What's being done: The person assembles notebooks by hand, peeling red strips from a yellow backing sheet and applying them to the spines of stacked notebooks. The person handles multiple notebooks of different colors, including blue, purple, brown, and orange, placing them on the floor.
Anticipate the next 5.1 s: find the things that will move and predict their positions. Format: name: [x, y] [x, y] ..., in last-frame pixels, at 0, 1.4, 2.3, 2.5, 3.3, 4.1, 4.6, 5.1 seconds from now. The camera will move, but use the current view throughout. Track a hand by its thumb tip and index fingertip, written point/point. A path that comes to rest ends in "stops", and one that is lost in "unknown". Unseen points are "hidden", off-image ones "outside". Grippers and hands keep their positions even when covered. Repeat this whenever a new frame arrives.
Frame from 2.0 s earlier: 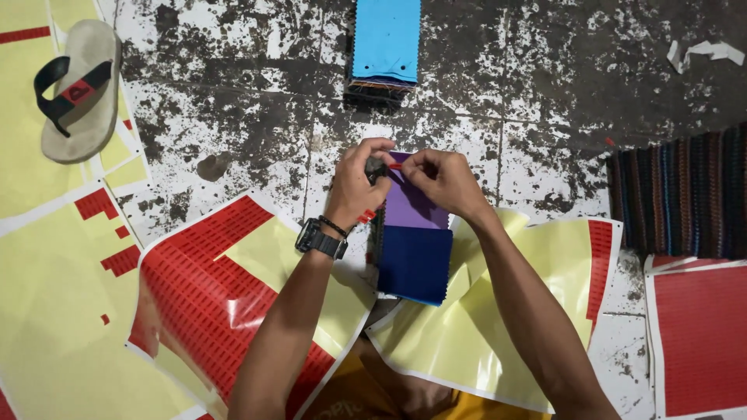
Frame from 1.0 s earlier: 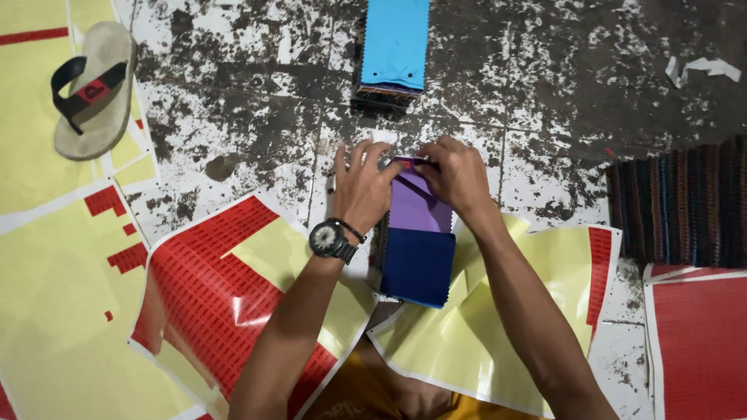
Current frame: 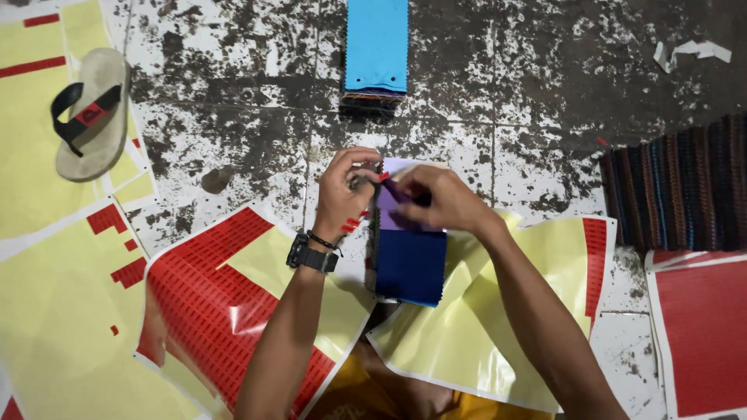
small red sticker: [383, 177] [389, 166] [393, 166] hidden hidden hidden hidden hidden
left hand: [369, 182]/[380, 159] [364, 173]/[381, 170] [351, 179]/[369, 162] [354, 180]/[370, 169] [373, 179]/[386, 153] [370, 174]/[387, 169] [361, 180]/[376, 162] [388, 160]/[391, 151]
right hand: [399, 211]/[399, 192] [397, 170]/[398, 173] [406, 175]/[406, 163] [409, 169]/[411, 168] [401, 184]/[398, 182] [399, 178]/[402, 173] [407, 166]/[409, 168] [392, 203]/[388, 199]

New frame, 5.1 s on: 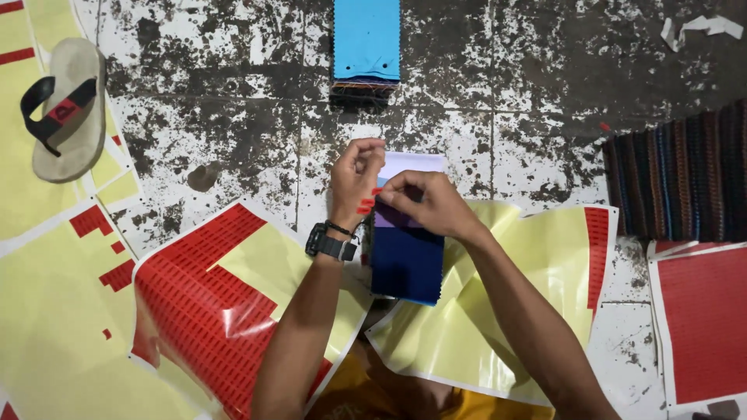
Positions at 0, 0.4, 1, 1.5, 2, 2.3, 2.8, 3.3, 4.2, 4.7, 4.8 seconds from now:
small red sticker: [377, 191] [385, 159] [388, 160] hidden hidden hidden hidden hidden hidden hidden hidden
small red sticker: hidden hidden hidden hidden [369, 197] [380, 194] [384, 190] [387, 159] hidden hidden hidden
left hand: [381, 153]/[383, 143] [360, 161]/[367, 155] [369, 163]/[377, 165] [355, 166]/[366, 159] [366, 145]/[373, 141] [370, 140]/[379, 139] [361, 134]/[366, 133] [368, 159]/[379, 160] [350, 164]/[363, 157] [377, 140]/[385, 136] [382, 139]/[388, 136]
right hand: [385, 199]/[382, 195] [395, 167]/[391, 165] [408, 163]/[403, 145] [411, 165]/[413, 168] [389, 202]/[386, 199] [389, 201]/[385, 199] [395, 194]/[392, 195] [398, 164]/[399, 167] [408, 164]/[412, 169] [398, 202]/[389, 187] [399, 203]/[390, 197]

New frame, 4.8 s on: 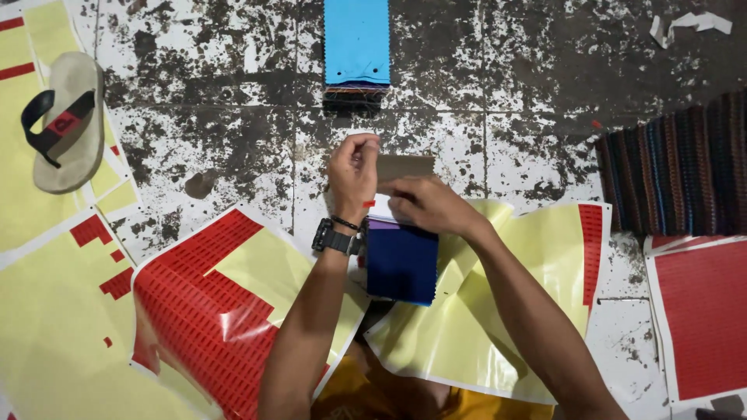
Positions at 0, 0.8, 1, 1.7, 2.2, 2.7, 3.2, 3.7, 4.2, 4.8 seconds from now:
yellow backing sheet with narrow red strip: [493, 299] [493, 299] [493, 299] [493, 299] [493, 299] [493, 299] [493, 299] [493, 299] [509, 293] [528, 262]
small red sticker: [369, 203] [374, 201] [378, 198] [381, 160] [381, 160] hidden hidden hidden hidden hidden
left hand: [373, 143]/[379, 140] [362, 140]/[373, 141] [354, 142]/[358, 131] [362, 166]/[370, 168] [355, 172]/[366, 167] [372, 162]/[388, 160] [369, 153]/[389, 155] [373, 151]/[391, 147] [375, 161]/[393, 148] [434, 227]/[439, 213]
right hand: [391, 205]/[382, 199] [382, 208]/[380, 207] [386, 202]/[383, 202] [388, 168]/[388, 167] [398, 162]/[395, 158] [404, 204]/[404, 201] [394, 202]/[391, 170] [413, 239]/[407, 225] [410, 398]/[382, 374] [468, 372]/[461, 360]

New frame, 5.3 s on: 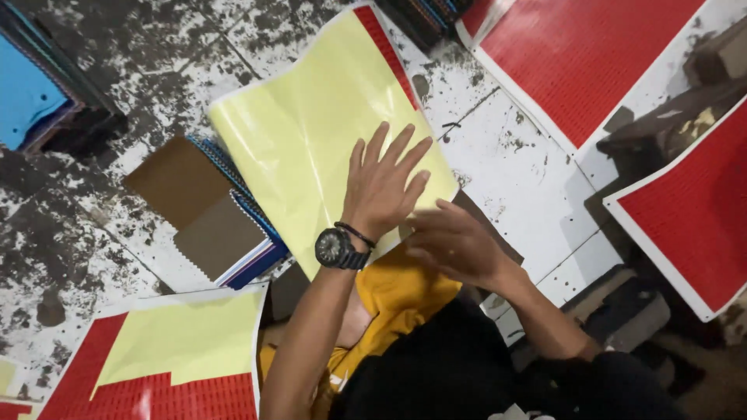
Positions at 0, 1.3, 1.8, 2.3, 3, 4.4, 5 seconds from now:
yellow backing sheet with narrow red strip: [333, 140] [339, 160] [349, 181] [339, 178] [338, 176] [342, 186] [344, 190]
left hand: [424, 174]/[429, 143] [412, 201]/[416, 174] [401, 213]/[410, 190] [413, 197]/[407, 169] [417, 179]/[417, 155] [399, 174]/[383, 148] [399, 168]/[380, 130]
right hand: [417, 255]/[411, 244] [421, 214]/[425, 211] [452, 215]/[449, 202] [416, 164]/[425, 156] [422, 153]/[430, 150] [412, 153]/[420, 150] [411, 155]/[416, 146]

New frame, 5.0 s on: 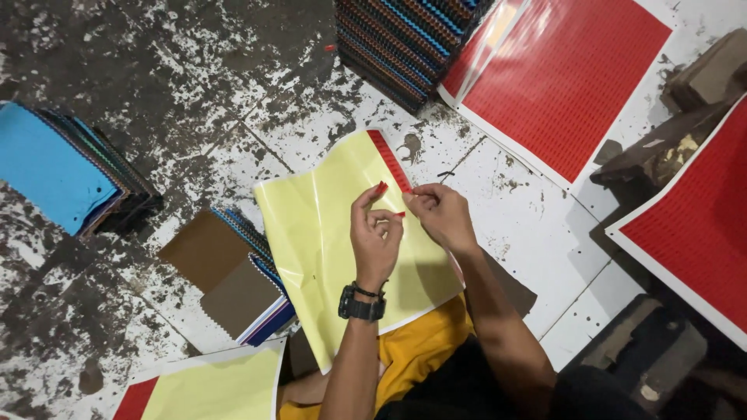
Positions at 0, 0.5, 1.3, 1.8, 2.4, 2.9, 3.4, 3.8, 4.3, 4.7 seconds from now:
left hand: [396, 219]/[376, 188] [394, 217]/[367, 190] [397, 222]/[364, 198] [349, 205]/[330, 188] [350, 218]/[335, 194] stops
right hand: [408, 206]/[412, 197] [407, 204]/[415, 199] [402, 196]/[408, 191] [369, 244]/[379, 231] [399, 188]/[405, 182] [382, 252]/[389, 245] [389, 238]/[397, 234] [377, 245]/[402, 219] [387, 189]/[393, 179] [395, 179]/[401, 173]

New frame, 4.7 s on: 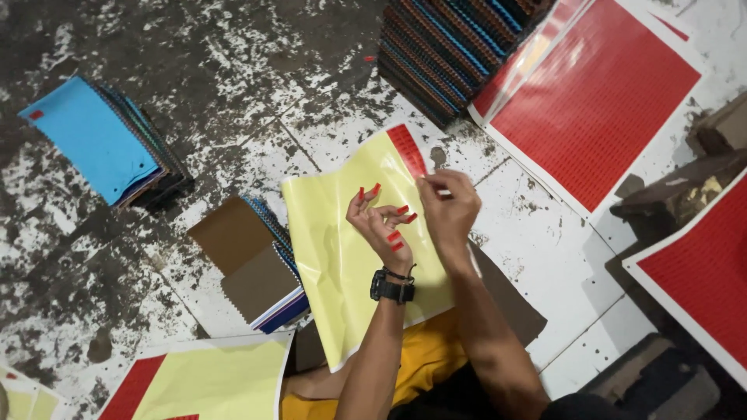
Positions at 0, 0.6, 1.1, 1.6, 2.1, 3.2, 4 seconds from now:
multicolored fabric swatch book: [249, 264] [249, 264] [249, 264] [249, 264] [274, 255] [273, 255] [263, 260]
yellow backing sheet with narrow red strip: [371, 243] [382, 230] stops
small red sticker: [412, 217] [361, 236] [253, 311] [231, 230] [224, 215] [213, 221] hidden
left hand: [371, 210]/[361, 193] [331, 238]/[330, 217] [203, 335]/[256, 307] [177, 285]/[181, 267] [212, 242]/[213, 231] [202, 250]/[204, 235] [185, 257]/[176, 233]
right hand: [420, 182]/[427, 177] [386, 258]/[397, 236] [274, 307]/[265, 305] [238, 234]/[241, 227] [236, 215]/[234, 216] [228, 224]/[227, 215] [206, 240]/[204, 233]

